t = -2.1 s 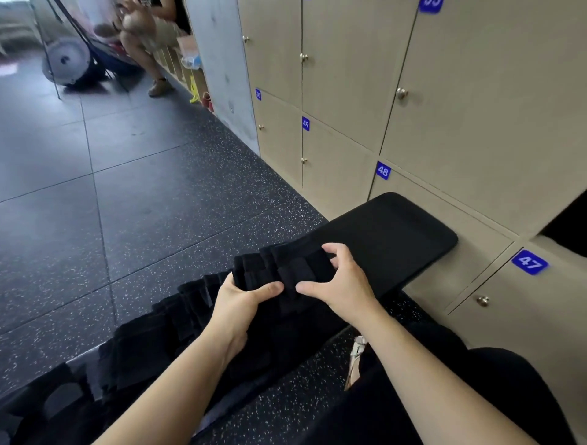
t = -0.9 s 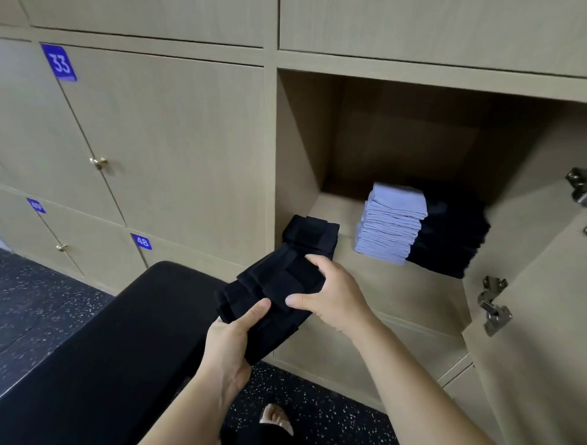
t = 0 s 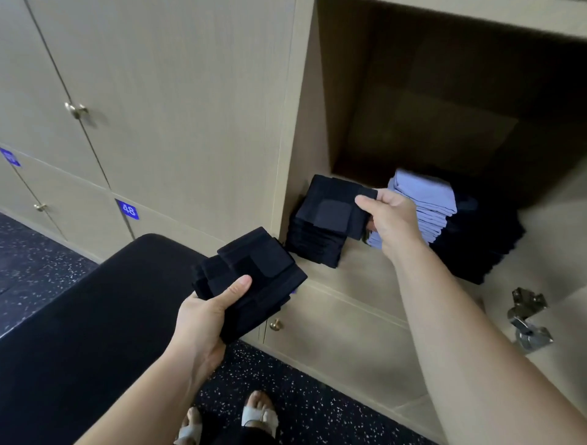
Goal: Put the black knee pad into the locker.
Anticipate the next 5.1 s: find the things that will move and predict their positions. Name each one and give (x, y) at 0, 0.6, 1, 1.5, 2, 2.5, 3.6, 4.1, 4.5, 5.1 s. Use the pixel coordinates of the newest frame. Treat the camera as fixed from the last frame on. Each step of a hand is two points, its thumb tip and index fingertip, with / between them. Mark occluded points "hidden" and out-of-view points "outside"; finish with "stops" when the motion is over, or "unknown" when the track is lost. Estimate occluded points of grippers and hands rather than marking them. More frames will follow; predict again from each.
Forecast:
bunch of black knee pads: (249, 283) (252, 285) (254, 284) (252, 290) (267, 298) (263, 283) (270, 295) (280, 309) (261, 303) (240, 264)
black knee pad: (336, 207) (322, 210) (319, 213) (323, 217) hidden hidden hidden hidden hidden hidden
black knee pad: (263, 263) (266, 268) (267, 267) (271, 270) (331, 237) (329, 199) (327, 209) (327, 209) (327, 209) hidden
black knee pad: hidden hidden hidden hidden hidden hidden hidden hidden (288, 285) (341, 198)
left hand: (251, 282)/(243, 271) (253, 288)/(250, 280) (254, 286)/(251, 277) (263, 291)/(250, 277) (257, 285)/(252, 264) (256, 271)/(256, 258) (266, 280)/(263, 263) (275, 293)/(268, 274) (257, 267)/(263, 262) (232, 253)/(233, 243)
right hand: (356, 200)/(361, 206) (343, 203)/(346, 204) (337, 205)/(349, 201) (298, 278)/(312, 297) (357, 242)/(364, 254) (350, 190)/(353, 196) (308, 244)/(319, 228) (301, 286)/(316, 256) (326, 289)/(335, 296) (366, 194)/(369, 190)

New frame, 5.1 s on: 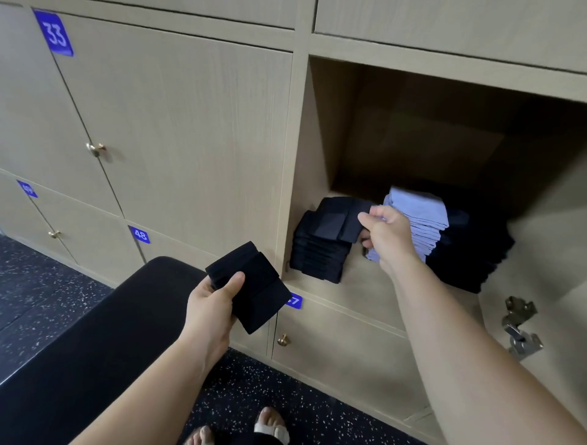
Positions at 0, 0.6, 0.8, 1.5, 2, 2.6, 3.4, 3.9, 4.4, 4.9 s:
bunch of black knee pads: (249, 285) (248, 299) (249, 302) (302, 335) (354, 282) (334, 206) (332, 214) (328, 214) (328, 214) hidden
black knee pad: (339, 219) (326, 224) (324, 224) (333, 226) (333, 226) hidden hidden hidden hidden hidden
left hand: (242, 276)/(243, 266) (251, 299)/(245, 283) (246, 308)/(247, 288) (284, 310)/(278, 296) (309, 263)/(306, 257) (300, 257)/(290, 241) (316, 274)/(296, 248) (321, 279)/(296, 255) (331, 267)/(302, 258) (323, 258)/(300, 260)
right hand: (362, 215)/(365, 211) (347, 220)/(352, 223) (348, 219)/(351, 223) (320, 293)/(338, 304) (369, 271)/(392, 288) (355, 204)/(360, 213) (349, 222)/(353, 219) (343, 223)/(359, 223) (324, 228)/(323, 209) (339, 210)/(347, 188)

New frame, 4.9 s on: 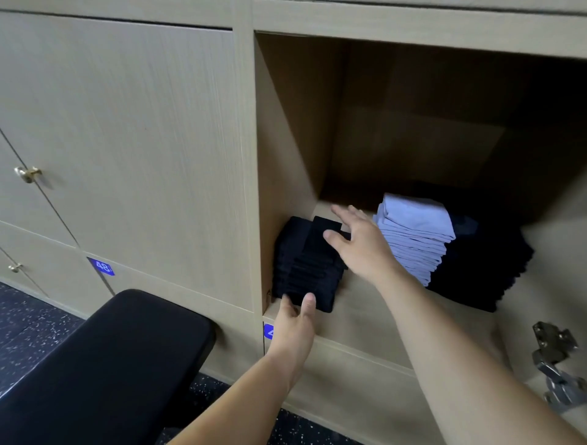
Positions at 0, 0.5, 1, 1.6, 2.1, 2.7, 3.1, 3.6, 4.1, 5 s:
stack of black knee pads: (308, 263) (304, 262) (303, 262) (315, 233) (316, 229) (317, 224) (320, 232) stops
left hand: (308, 287)/(283, 288) (303, 266)/(306, 288) (304, 271)/(304, 290) (314, 250)/(297, 260) (317, 249)/(300, 255) (326, 245)/(310, 244) (294, 273)/(287, 261) outside unknown
right hand: (324, 228)/(333, 200) (301, 233)/(309, 217) (317, 255)/(311, 237) (328, 224)/(320, 212) (329, 219)/(323, 206) (331, 211)/(328, 193) (343, 233)/(348, 206) outside unknown

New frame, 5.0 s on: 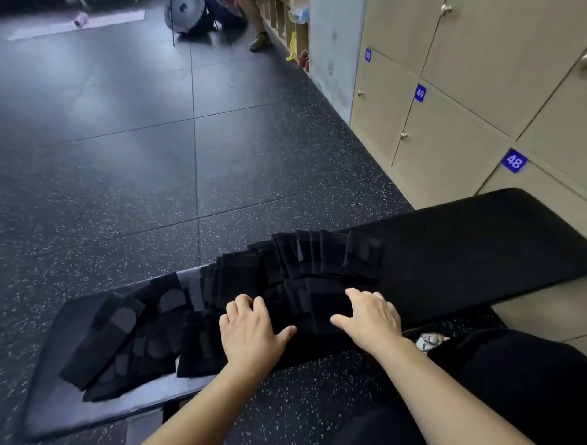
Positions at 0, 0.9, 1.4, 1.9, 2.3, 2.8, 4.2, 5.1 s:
bunch of black knee pads: (310, 303) (306, 298) (310, 288) (480, 232) outside outside outside outside
black knee pad: hidden hidden hidden (526, 233) outside outside outside hidden
left hand: (296, 320)/(262, 302) (319, 307)/(281, 293) (319, 304)/(295, 285) (518, 263)/(467, 226) outside outside outside outside
right hand: (333, 310)/(347, 293) (324, 314)/(331, 300) (323, 313)/(344, 282) (510, 271)/(548, 243) outside outside outside outside

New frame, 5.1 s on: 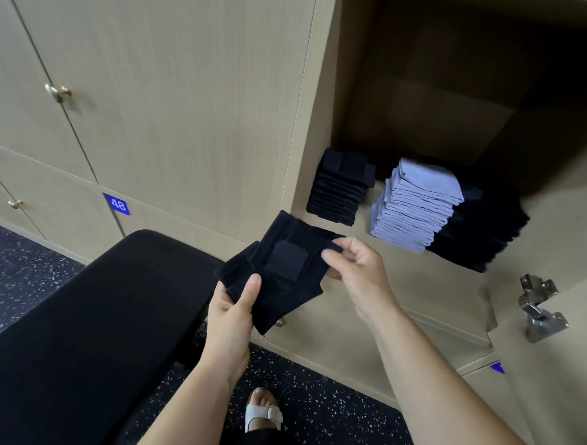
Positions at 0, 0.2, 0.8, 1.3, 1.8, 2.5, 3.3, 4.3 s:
bunch of black knee pads: (261, 289) (275, 289) (267, 279) (261, 272) (248, 271) (249, 269) (242, 288) (250, 271)
black knee pad: (293, 254) (290, 250) (277, 247) (318, 242) (322, 234) (316, 241) (300, 234) hidden
black knee pad: hidden hidden hidden (293, 270) (271, 270) (273, 265) (333, 254) (319, 238)
left hand: (256, 276)/(254, 262) (268, 271)/(270, 260) (297, 279)/(289, 263) (280, 277)/(268, 258) (256, 282)/(244, 265) (257, 281)/(248, 262) (256, 289)/(248, 279) (257, 279)/(250, 266)
right hand: (323, 254)/(323, 249) (313, 248)/(313, 242) (302, 248)/(302, 240) (344, 233)/(345, 226) (340, 226)/(343, 222) (342, 233)/(348, 224) (351, 253)/(353, 251) (335, 229)/(341, 227)

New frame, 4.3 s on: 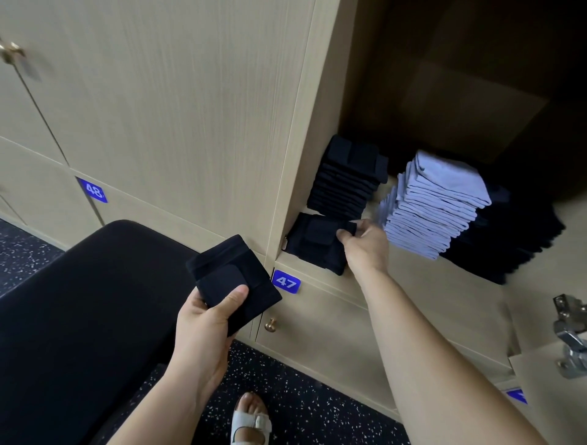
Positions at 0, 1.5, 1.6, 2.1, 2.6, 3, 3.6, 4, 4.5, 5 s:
bunch of black knee pads: (234, 282) (348, 230) (347, 221) (327, 233) (326, 234) (335, 254) hidden hidden hidden hidden
left hand: (245, 288)/(237, 272) (278, 249)/(266, 225) (275, 251)/(263, 229) (276, 261)/(268, 241) (272, 265)/(261, 238) (160, 335)/(140, 272) unknown
right hand: (339, 229)/(345, 228) (367, 246)/(372, 243) (365, 237)/(371, 234) (346, 242)/(349, 240) (352, 246)/(354, 246) (257, 312)/(288, 268) unknown

